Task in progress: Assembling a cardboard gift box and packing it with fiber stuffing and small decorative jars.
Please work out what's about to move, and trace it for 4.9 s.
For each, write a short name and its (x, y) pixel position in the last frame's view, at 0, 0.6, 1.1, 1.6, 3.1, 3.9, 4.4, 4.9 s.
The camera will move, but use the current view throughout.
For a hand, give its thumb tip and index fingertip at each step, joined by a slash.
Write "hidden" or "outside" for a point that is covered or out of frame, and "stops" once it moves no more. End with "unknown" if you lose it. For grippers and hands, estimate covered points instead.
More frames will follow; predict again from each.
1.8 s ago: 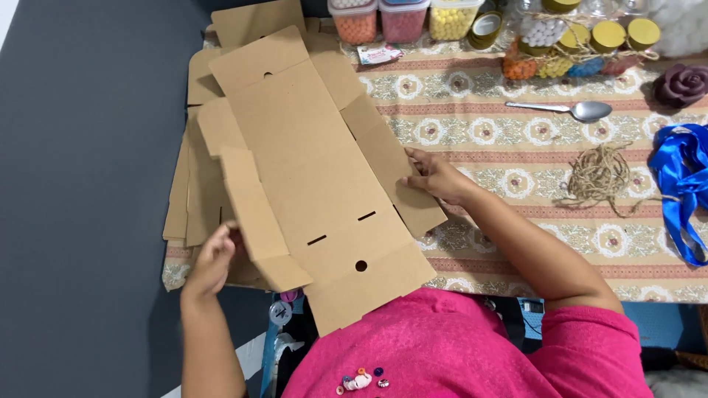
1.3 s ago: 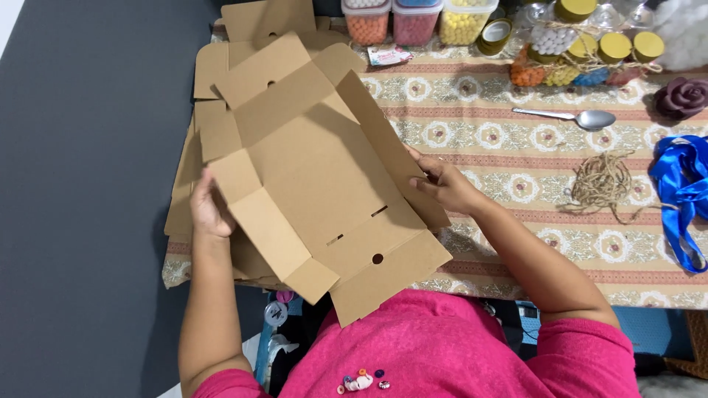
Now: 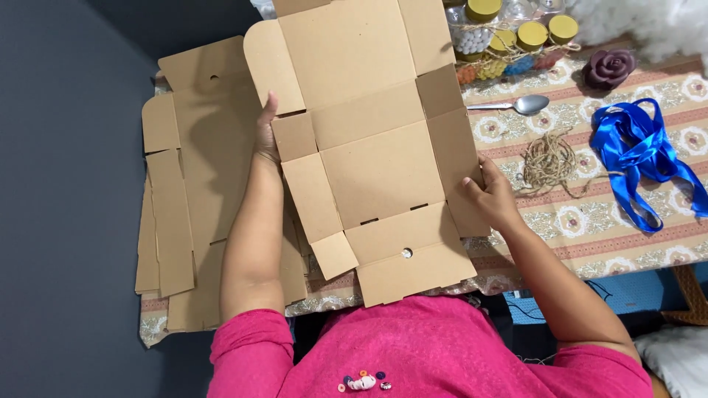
left hand: (277, 96)/(304, 88) (295, 115)/(276, 128) (322, 155)/(310, 124) (303, 218)/(329, 186) (327, 240)/(318, 143) (337, 159)/(321, 132) (329, 150)/(323, 131) (327, 149)/(327, 134)
right hand: (463, 182)/(469, 152) (453, 180)/(458, 143) (432, 176)/(433, 146) (464, 192)/(429, 172) (425, 216)/(427, 116) (418, 215)/(419, 113) (416, 138)/(413, 109) (417, 124)/(414, 111)

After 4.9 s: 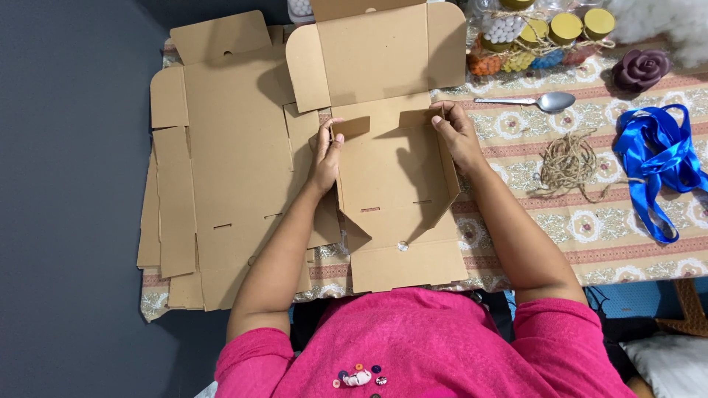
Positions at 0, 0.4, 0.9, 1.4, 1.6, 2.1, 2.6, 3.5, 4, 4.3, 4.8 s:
left hand: (341, 136)/(341, 120) (341, 136)/(341, 121) (339, 139)/(340, 120) (340, 137)/(340, 118) (337, 136)/(339, 117) (333, 229)/(351, 146) (344, 224)/(354, 158) (357, 219)/(369, 178) (362, 219)/(371, 175) (362, 219)/(372, 174) (353, 216)/(372, 171)
right hand: (437, 117)/(434, 102) (435, 117)/(432, 104) (450, 189)/(426, 113) (447, 211)/(438, 179) (448, 206)/(438, 176) (432, 209)/(418, 161) (431, 209)/(418, 165) (429, 209)/(427, 158) (444, 243)/(435, 199) (474, 254)/(434, 193) (449, 213)/(436, 200)

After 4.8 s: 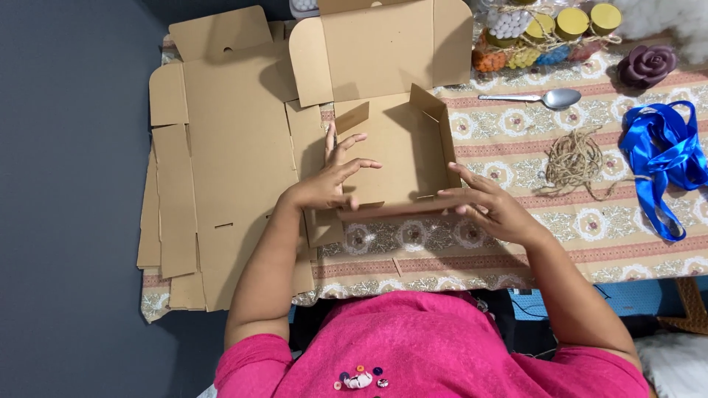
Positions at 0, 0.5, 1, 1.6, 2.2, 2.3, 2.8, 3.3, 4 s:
left hand: (358, 213)/(377, 167) (362, 188)/(360, 135) (355, 178)/(361, 137) (345, 154)/(354, 126) (345, 155)/(351, 120) (346, 156)/(352, 120) (345, 152)/(350, 121) (343, 146)/(337, 113) (342, 146)/(336, 116)
right hand: (456, 209)/(442, 196) (444, 193)/(439, 167) (428, 204)/(437, 196) (404, 208)/(409, 201) (382, 213)/(378, 207) (386, 209)/(384, 205) (386, 204)/(380, 185) (449, 151)/(447, 138) (635, 43)/(632, 40)

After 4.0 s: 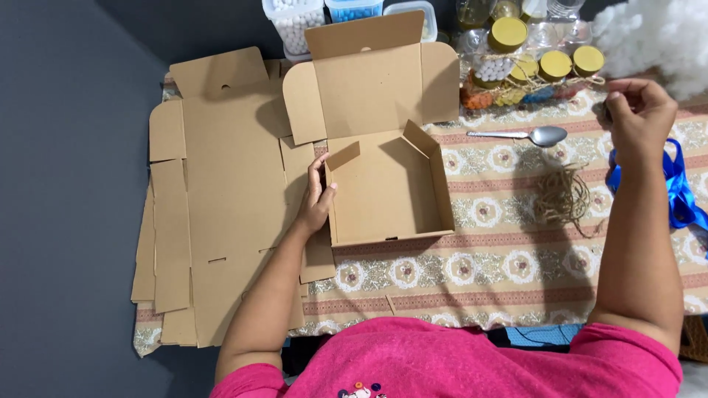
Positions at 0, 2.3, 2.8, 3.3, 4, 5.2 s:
brown cardboard gift box: (382, 179) (377, 165) (379, 168) (377, 172) (382, 185) (382, 185)
large clump of white fiber stuffing: hidden hidden hidden hidden (354, 146) (250, 169)
left hand: (332, 184)/(327, 155) (324, 170)/(323, 144) (327, 174)/(325, 146) (326, 180)/(312, 147) (360, 168)/(336, 137) (390, 189)/(381, 158)
right hand: (613, 88)/(610, 86) (639, 25)/(651, 39) unknown

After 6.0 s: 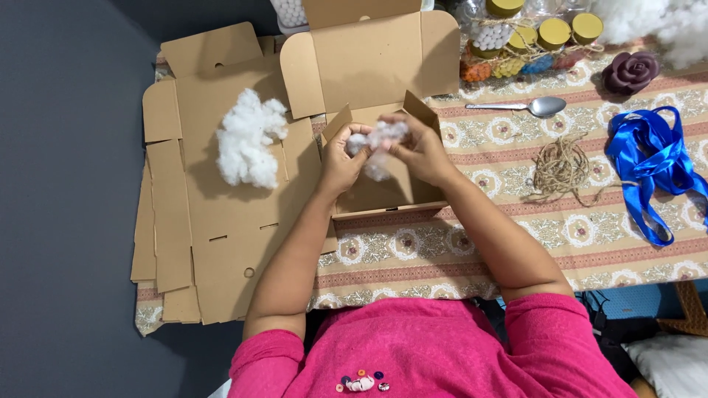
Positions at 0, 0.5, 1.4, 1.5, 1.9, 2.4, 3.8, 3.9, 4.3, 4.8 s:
tuft of white fiber stuffing: (377, 144) (375, 144) (372, 156) (373, 155) (369, 157) (368, 149) (311, 127) (312, 129) (319, 126) (348, 139)
small wisp of white fiber stuffing: hidden hidden hidden hidden (399, 135) (398, 134) (339, 194) (341, 197) (347, 201) (350, 197)
left hand: (379, 143)/(375, 131) (375, 144)/(373, 127) (381, 159)/(368, 137) (381, 163)/(365, 133) (379, 149)/(368, 132) (387, 156)/(372, 127) (312, 120)/(296, 102) (315, 122)/(299, 103) (322, 122)/(305, 103) (364, 137)/(345, 113)
right hand: (381, 144)/(381, 121) (394, 133)/(391, 128) (376, 153)/(374, 121) (377, 158)/(375, 141) (391, 139)/(386, 129) (385, 144)/(386, 124) (360, 206)/(341, 209) (364, 198)/(346, 205) (360, 191)/(350, 192) (356, 158)/(360, 151)

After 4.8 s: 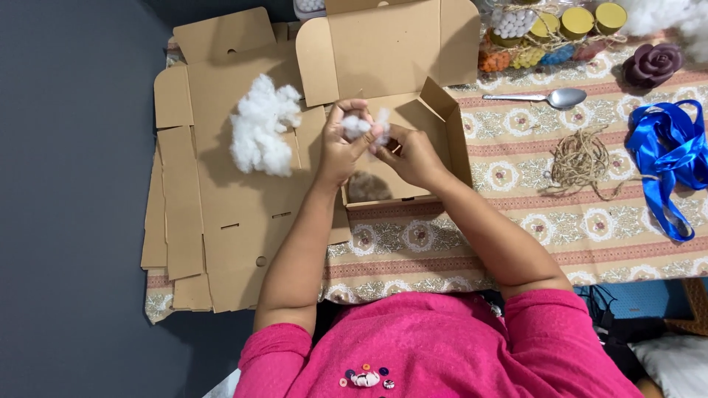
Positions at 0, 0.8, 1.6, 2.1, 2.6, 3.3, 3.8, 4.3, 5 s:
tuft of white fiber stuffing: (365, 128) (369, 123) (373, 123) (370, 123) (365, 123) (383, 128) (390, 132) (392, 139) (418, 118)
left hand: (383, 126)/(364, 101) (373, 122)/(366, 113) (381, 128)/(371, 114) (381, 128)/(368, 112) (378, 129)/(367, 112) (385, 129)/(378, 122) (384, 133)/(375, 133) (383, 129)/(380, 129) (354, 110)/(346, 109)
right hand: (373, 149)/(376, 141) (387, 135)/(390, 101) (384, 137)/(392, 93) (395, 126)/(400, 98) (420, 110)/(422, 91) (388, 135)/(391, 120) (388, 132)/(391, 123) (387, 131)/(392, 130) (420, 102)/(419, 105)

